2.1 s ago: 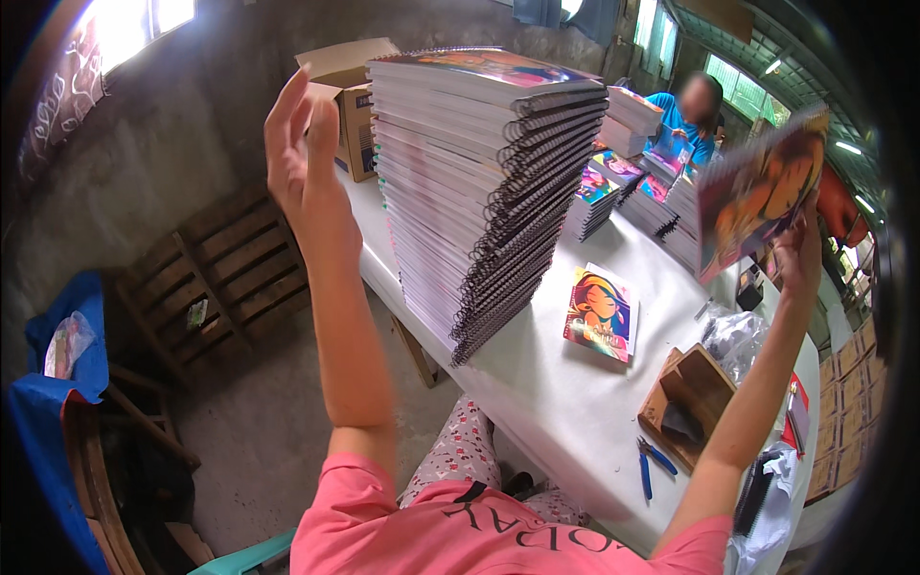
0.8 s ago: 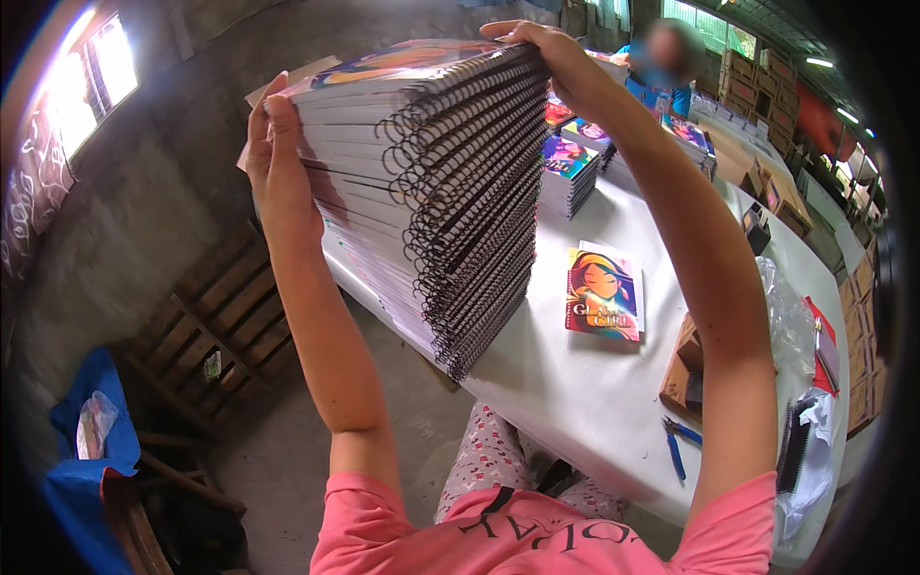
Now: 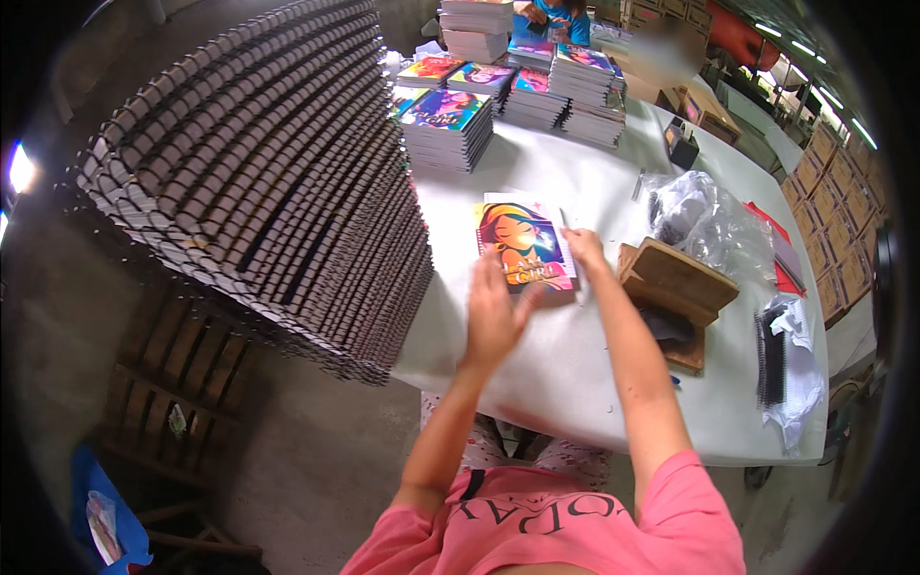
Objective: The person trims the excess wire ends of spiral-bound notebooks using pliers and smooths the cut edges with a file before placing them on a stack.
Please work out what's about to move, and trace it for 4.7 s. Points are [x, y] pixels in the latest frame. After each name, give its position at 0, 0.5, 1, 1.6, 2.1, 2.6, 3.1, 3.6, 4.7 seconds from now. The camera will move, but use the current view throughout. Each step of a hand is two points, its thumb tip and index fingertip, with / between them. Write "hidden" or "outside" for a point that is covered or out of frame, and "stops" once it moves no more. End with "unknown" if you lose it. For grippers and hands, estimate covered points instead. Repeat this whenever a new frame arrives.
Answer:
Glam Girl spiral notebook: [523, 246] [543, 237] [550, 230] [574, 209] [586, 193] [557, 237] [561, 221] [571, 226] [542, 392]
left hand: [523, 292]/[480, 258] [505, 234]/[483, 231] [488, 237]/[492, 230] [499, 246]/[468, 238] [491, 258]/[456, 243] [497, 254]/[473, 229] [484, 239]/[473, 248] [511, 248]/[510, 235] [516, 382]/[485, 346]
right hand: [548, 228]/[560, 236] [565, 228]/[571, 227] [581, 231]/[582, 227] [605, 222]/[604, 217] [602, 212]/[597, 205] [587, 252]/[589, 240] [600, 219]/[604, 203] [610, 234]/[615, 225] [586, 405]/[624, 342]

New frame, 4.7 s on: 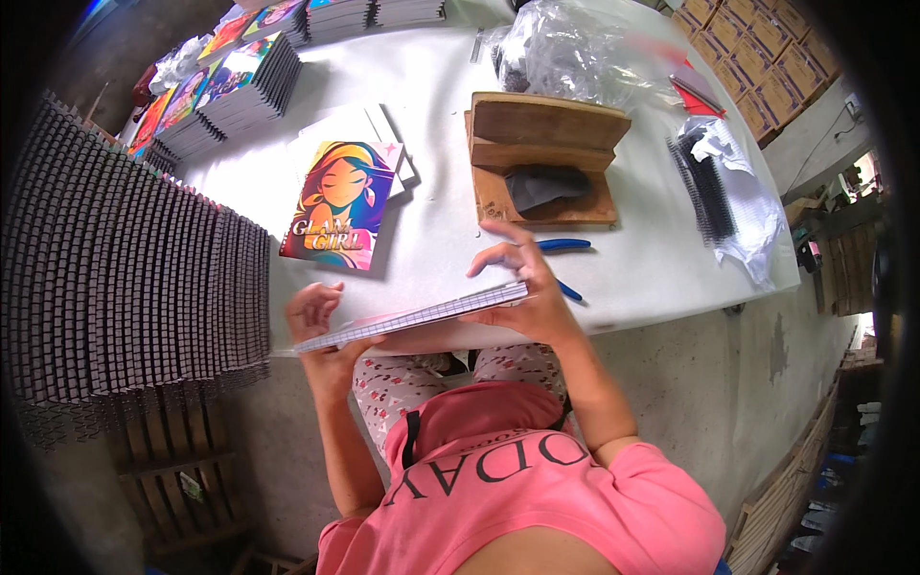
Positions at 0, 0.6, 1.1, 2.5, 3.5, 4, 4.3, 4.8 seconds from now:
Glam Girl spiral notebook: [413, 319] [412, 298] [424, 312] [407, 309] [409, 305] [402, 305] [396, 303] [388, 301]
black rubber pad: [548, 188] [548, 188] [548, 188] [548, 188] [528, 188] [535, 284] [577, 262] [589, 270]
black spiral coil: hidden hidden [684, 183] [559, 273] [572, 316] [549, 307] [563, 317] [522, 303]
left hand: [379, 320]/[327, 297] [429, 309]/[381, 283] [479, 309]/[460, 275] [513, 302]/[473, 285] [490, 311]/[442, 292] [497, 314]/[439, 310] [500, 312]/[437, 293] [473, 307]/[406, 280]
right hand: [465, 318]/[484, 228] [471, 324]/[475, 295] [675, 176]/[688, 168] [546, 281]/[546, 266] [571, 214]/[544, 192] [535, 281]/[527, 278] [520, 268]/[508, 261] [517, 276]/[505, 266]

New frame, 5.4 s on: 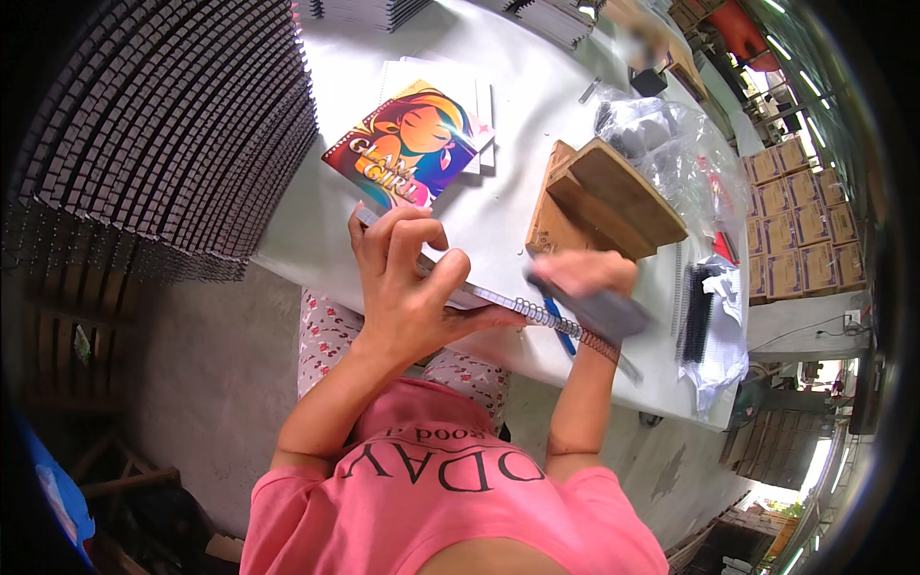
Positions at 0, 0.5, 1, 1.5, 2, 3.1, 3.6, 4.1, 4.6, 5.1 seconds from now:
Glam Girl spiral notebook: [457, 280] [465, 277] [485, 283] [491, 285] [482, 268] [499, 203] [512, 204] [515, 225] [634, 92] hidden
blue-handled pliers: [558, 322] [558, 322] [558, 322] [558, 322] [558, 322] [498, 293] [484, 325] [574, 310] [613, 322] [613, 322]
black rubber pad: [601, 309] [588, 335] [499, 250] [503, 202] [576, 235] [601, 251] stops
black spiral coil: [569, 329] [510, 297] [513, 294] [510, 274] [507, 237] [507, 197] [521, 199] [526, 168] outside hidden
left hand: [510, 318]/[452, 275] [499, 298]/[443, 253] [482, 276]/[429, 214] [481, 274]/[408, 189] [433, 220]/[419, 219] [423, 245]/[335, 203] [427, 252]/[387, 232] [409, 203]/[364, 147] unknown
right hand: [548, 304]/[551, 300] [546, 286]/[537, 272] [510, 249]/[494, 234] [494, 217]/[470, 193] [604, 263]/[599, 232] [476, 324]/[473, 275] [482, 343]/[471, 285] [551, 320]/[584, 286] [702, 129]/[684, 90] unknown

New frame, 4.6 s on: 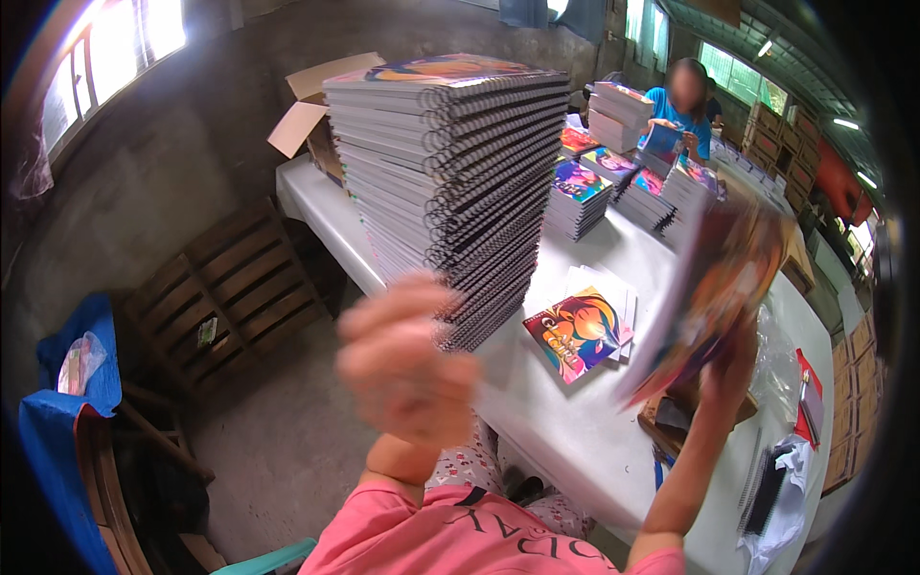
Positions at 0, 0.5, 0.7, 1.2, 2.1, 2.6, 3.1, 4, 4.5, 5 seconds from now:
Glam Girl spiral notebook: [707, 299] [437, 62] [445, 62] hidden hidden hidden hidden hidden hidden hidden
Glam Girl spiral notebook: [576, 332] [576, 332] [576, 332] [576, 332] [612, 328] [617, 318] [645, 301] [678, 321] [582, 416] [571, 433]
black spiral coil: [556, 200] [417, 48] hidden hidden hidden hidden hidden hidden hidden hidden
left hand: [458, 344]/[431, 307] [302, 66]/[311, 66] [336, 61]/[334, 64] [565, 363]/[557, 320] [599, 330]/[572, 300] [575, 298]/[569, 292] [594, 288]/[604, 292] [585, 318]/[557, 284] [536, 402]/[525, 363] [555, 433]/[547, 383]
right hand: [744, 314]/[739, 290] [529, 53]/[524, 52] [521, 47]/[517, 55] [648, 263]/[659, 262] [626, 332]/[628, 332] [638, 334]/[643, 339] [660, 332]/[665, 323] [681, 359]/[690, 345] [623, 460]/[650, 432] [607, 460]/[630, 442]

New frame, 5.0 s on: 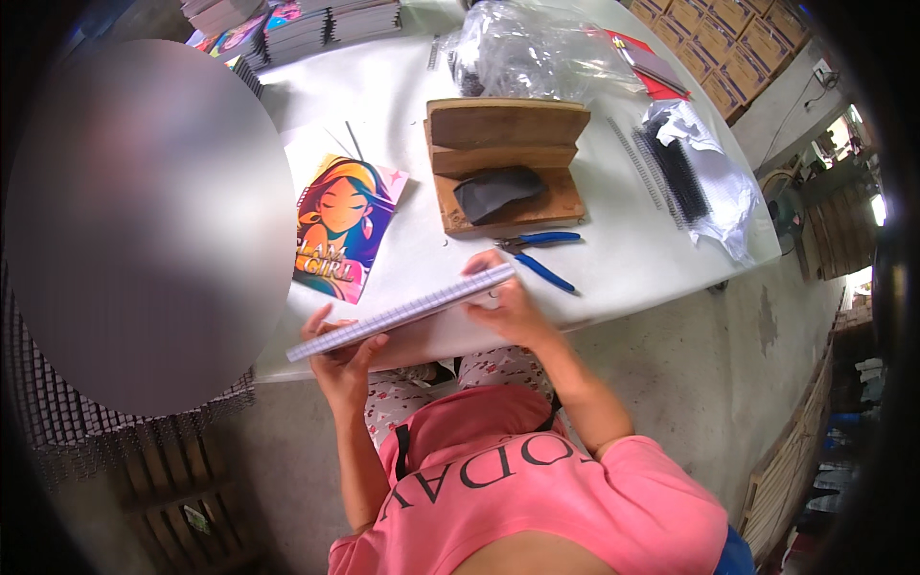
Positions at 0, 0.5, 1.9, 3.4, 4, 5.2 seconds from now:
Glam Girl spiral notebook: [402, 315] [406, 312] [357, 314] [327, 328] [361, 331] [361, 314]
black rubber pad: [497, 191] [497, 191] [497, 191] [493, 318] [523, 277] [346, 268]
black spiral coil: hidden hidden [512, 289] [498, 306] [467, 293] [416, 276]
left hand: [385, 338]/[326, 305] [431, 303]/[413, 289] [481, 300]/[429, 279] [444, 315]/[367, 280] [434, 305]/[357, 290] [406, 302]/[308, 275]
right hand: [465, 304]/[469, 264] [526, 270]/[522, 236] [500, 290]/[487, 273] [465, 269]/[444, 270] [478, 254]/[474, 259] [380, 263]/[346, 262]

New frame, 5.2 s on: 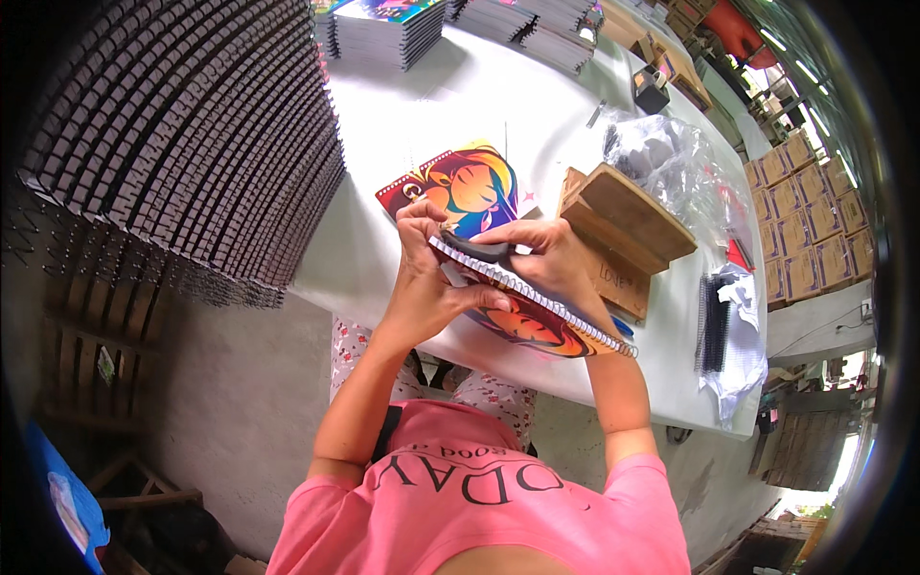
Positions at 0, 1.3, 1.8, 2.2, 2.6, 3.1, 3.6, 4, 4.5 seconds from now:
Glam Girl spiral notebook: [525, 305] [508, 246] [519, 242] [559, 280] [612, 217] outside hidden hidden hidden
loose Glam Girl cover and pages: [457, 194] [457, 194] [457, 194] [457, 194] [457, 194] [457, 194] [457, 194] [457, 194] [480, 199]
blue-handled pliers: hidden [524, 329] [519, 350] [581, 340] [581, 350] stops
black rubber pad: [482, 250] [602, 262] [602, 262] [602, 262] [602, 262] [602, 262] [602, 262] [602, 262] hidden
black spiral coil: [535, 296] [523, 250] [523, 238] [570, 224] [625, 114] outside hidden hidden hidden
left hand: [510, 311]/[442, 232] [463, 291]/[474, 256] [458, 270]/[437, 227] [439, 243]/[420, 185] [290, 433]/[187, 426] unknown
right hand: [506, 265]/[482, 245] [498, 366]/[513, 314] [512, 373]/[513, 321] [589, 329]/[625, 285] [672, 200]/[665, 154] unknown

